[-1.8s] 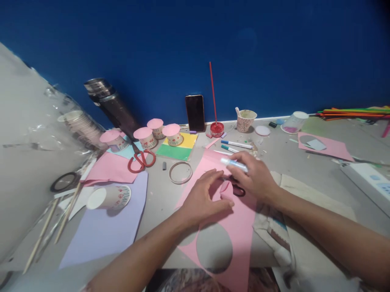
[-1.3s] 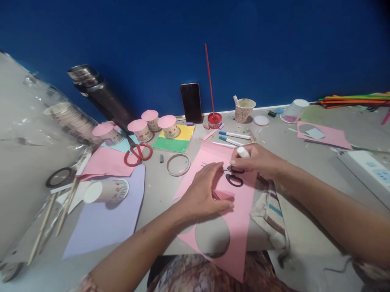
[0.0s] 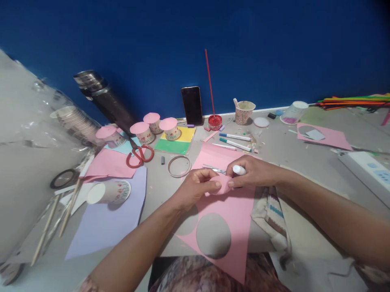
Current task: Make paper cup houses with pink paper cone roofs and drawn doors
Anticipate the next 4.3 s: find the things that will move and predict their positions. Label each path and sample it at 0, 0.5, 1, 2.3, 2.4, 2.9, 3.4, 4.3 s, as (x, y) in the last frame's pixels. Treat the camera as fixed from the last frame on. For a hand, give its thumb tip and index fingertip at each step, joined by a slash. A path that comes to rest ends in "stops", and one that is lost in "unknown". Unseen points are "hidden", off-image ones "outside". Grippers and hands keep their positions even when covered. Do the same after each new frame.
white and blue glue tube: (239, 170) (238, 171) (239, 167) (239, 153) (240, 147) (260, 134) (275, 125) (289, 130)
pink paper cone: (220, 185) (218, 188) (220, 182) (219, 172) (216, 171) (212, 166) (206, 171) (219, 172)
left hand: (226, 183)/(217, 188) (224, 180)/(219, 188) (228, 187)/(227, 184) (222, 176)/(212, 184) (221, 175)/(211, 183) (215, 171)/(214, 166) (210, 172)/(207, 174) (212, 168)/(211, 155)
right hand: (226, 188)/(230, 185) (226, 187)/(231, 185) (228, 184)/(238, 183) (229, 165)/(229, 164) (232, 154)/(232, 155) unknown

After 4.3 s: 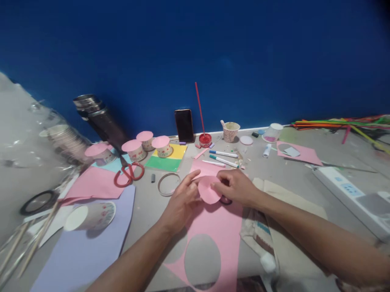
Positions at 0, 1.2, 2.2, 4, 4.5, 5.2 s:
white and blue glue tube: (268, 150) (230, 163) (205, 188) (202, 184) (198, 191) (200, 190)
pink paper cone: (209, 189) (198, 189) (198, 188) hidden (199, 192) (201, 192)
left hand: (202, 185)/(201, 172) (187, 171)/(203, 175) (183, 173)/(205, 174) unknown
right hand: (213, 185)/(225, 191) (232, 161)/(231, 152) (210, 189)/(204, 186) (214, 186)/(201, 186) (211, 193)/(199, 195) (209, 190)/(200, 187)

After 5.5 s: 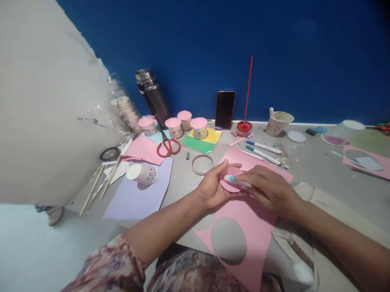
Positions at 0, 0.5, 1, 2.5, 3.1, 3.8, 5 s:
white and blue glue tube: (238, 181) (241, 178) (243, 176) (245, 174) (247, 173) (248, 171) (243, 173)
pink paper cone: (232, 179) (235, 176) stops
left hand: (226, 160)/(241, 166) (223, 159)/(242, 166) (230, 168)/(227, 170) (233, 171)/(235, 182) (233, 169)/(231, 181) (233, 165)/(238, 173) (222, 158)/(240, 164)
right hand: (244, 187)/(234, 181) (245, 184)/(239, 178) (249, 181)/(241, 175) (247, 178)/(242, 172) (248, 177)/(242, 170) (249, 176)/(244, 168) (246, 179)/(244, 172)

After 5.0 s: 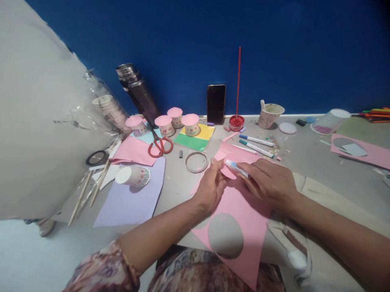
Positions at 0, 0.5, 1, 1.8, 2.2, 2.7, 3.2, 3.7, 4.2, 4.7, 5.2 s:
white and blue glue tube: (236, 169) (240, 168) (232, 179) (261, 143) (258, 146) (268, 145) (266, 149) (264, 151) (266, 149) (262, 155) (260, 156)
pink paper cone: (230, 169) (232, 169) (226, 171) (218, 160) (233, 180) stops
white printed paper cup: (133, 176) (133, 176) (133, 176) (133, 176) (133, 176) (133, 176) (133, 176) (133, 176) (145, 173) (210, 195) (212, 192)
left hand: (215, 155)/(233, 159) (214, 153)/(237, 160) (217, 156)/(234, 162) (226, 160)/(226, 153) (247, 185)/(247, 167) (193, 177)/(193, 184) (232, 266)/(233, 208) (123, 177)/(102, 170) (141, 170)/(134, 164) (208, 198)/(217, 181) (211, 210)/(203, 175)
right hand: (240, 174)/(237, 168) (241, 171)/(237, 165) (234, 186)/(229, 178) (265, 141)/(261, 143) (262, 142)/(261, 147) (277, 133)/(273, 146) (274, 138)/(271, 148) (271, 139)/(270, 148) (272, 134)/(268, 144) (269, 142)/(263, 151) (264, 141)/(261, 152)

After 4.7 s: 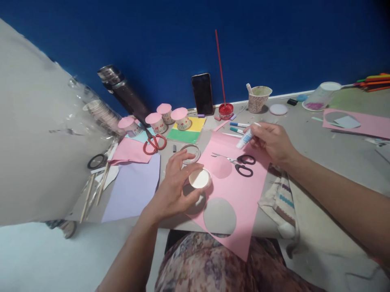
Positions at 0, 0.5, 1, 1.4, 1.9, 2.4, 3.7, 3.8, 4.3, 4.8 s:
white and blue glue tube: (246, 139) (244, 140) (232, 164) (226, 162) (224, 156) (224, 181) (222, 174) (219, 172) (225, 161) (223, 176)
white printed paper cup: (200, 182) (203, 180) (205, 177) (207, 179) (216, 179) (212, 176) stops
left hand: (199, 185)/(205, 169) (204, 197)/(193, 166) (208, 182)/(202, 168) (208, 185)/(205, 167) (212, 188)/(214, 170) (213, 185)/(210, 167) stops
right hand: (249, 125)/(247, 135) (246, 125)/(246, 136) (228, 167)/(227, 162) (223, 164)/(221, 162) (222, 154)/(221, 158) (222, 187)/(222, 186) (217, 174)/(219, 175) (217, 176)/(213, 172) (221, 162)/(222, 163) (218, 174)/(221, 178)

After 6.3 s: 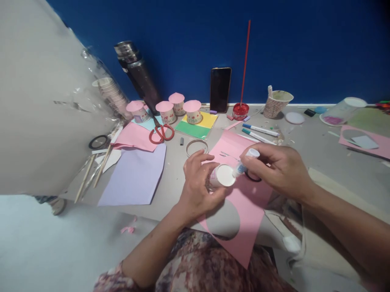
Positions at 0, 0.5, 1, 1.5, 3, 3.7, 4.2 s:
white and blue glue tube: (246, 162) (235, 185) (266, 125) (285, 127) (284, 136) hidden hidden
white printed paper cup: (222, 177) (218, 176) (211, 175) (220, 148) (224, 165) (266, 125) (263, 127)
left hand: (221, 184)/(220, 168) (219, 181)/(217, 168) (212, 179)/(208, 162) (222, 151)/(216, 136) (211, 155)/(219, 155) (228, 172)/(225, 156) (233, 170)/(233, 154)
right hand: (244, 156)/(247, 168) (231, 192)/(227, 186) (271, 128)/(267, 124) (282, 128)/(281, 125) (248, 167)/(252, 169) (287, 128)/(289, 137) (278, 132)/(284, 141)

